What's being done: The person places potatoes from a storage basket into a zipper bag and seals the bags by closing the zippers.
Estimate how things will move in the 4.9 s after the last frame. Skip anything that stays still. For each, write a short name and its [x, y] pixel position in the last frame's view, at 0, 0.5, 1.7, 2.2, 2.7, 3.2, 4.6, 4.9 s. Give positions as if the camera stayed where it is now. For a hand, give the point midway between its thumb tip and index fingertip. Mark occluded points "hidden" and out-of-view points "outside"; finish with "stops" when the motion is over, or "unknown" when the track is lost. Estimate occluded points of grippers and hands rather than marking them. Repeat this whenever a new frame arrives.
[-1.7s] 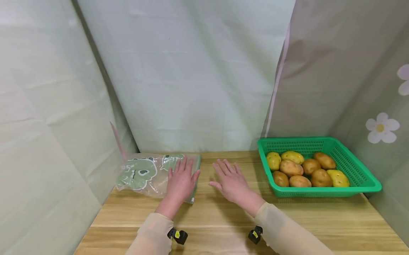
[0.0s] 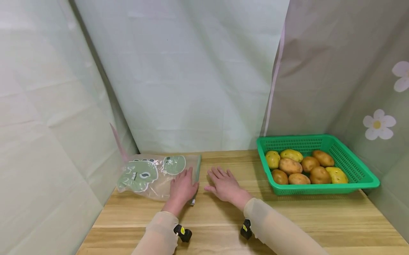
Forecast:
clear zipper bag with green dinosaur print: [160, 177] [160, 177] [164, 172] [173, 169] [178, 169] [183, 168] [196, 164] [196, 164]
left hand: [187, 176] [186, 183] [187, 171] [194, 169] [199, 167] [197, 161] [197, 150] [199, 150]
right hand: [200, 180] [200, 181] [202, 167] [207, 162] [210, 162] [216, 160] [232, 155] [232, 154]

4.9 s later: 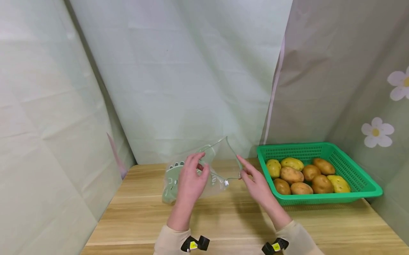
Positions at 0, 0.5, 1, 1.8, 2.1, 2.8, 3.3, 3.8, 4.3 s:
clear zipper bag with green dinosaur print: [197, 174] [193, 181] [192, 182] stops
right hand: [233, 163] [231, 168] [230, 167] [237, 166] [244, 165] [264, 163] [275, 163] [280, 165] [281, 167]

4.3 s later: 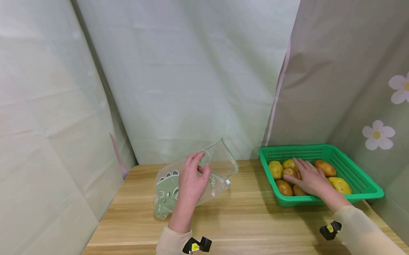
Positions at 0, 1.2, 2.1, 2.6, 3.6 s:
light tan potato: [293, 175] [293, 176] [292, 175] [292, 173] [290, 161]

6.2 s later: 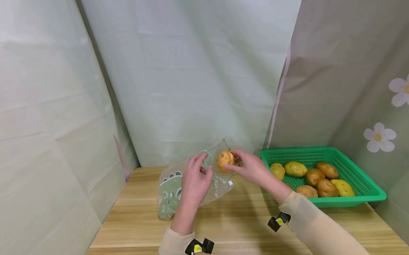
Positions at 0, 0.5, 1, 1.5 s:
light tan potato: [227, 161] [222, 167] hidden hidden
right hand: [220, 160] [216, 161] [219, 162] [232, 160]

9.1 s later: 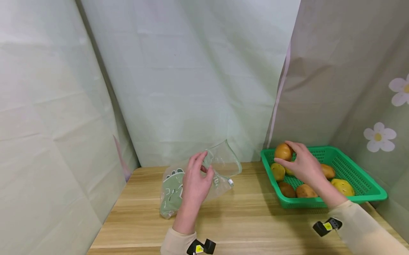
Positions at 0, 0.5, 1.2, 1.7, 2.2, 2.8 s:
brown potato: [284, 153] [273, 152] [255, 154] [243, 157] [231, 159] [220, 171]
right hand: [274, 151] [264, 151] [246, 152] [234, 156] [222, 157] [215, 159]

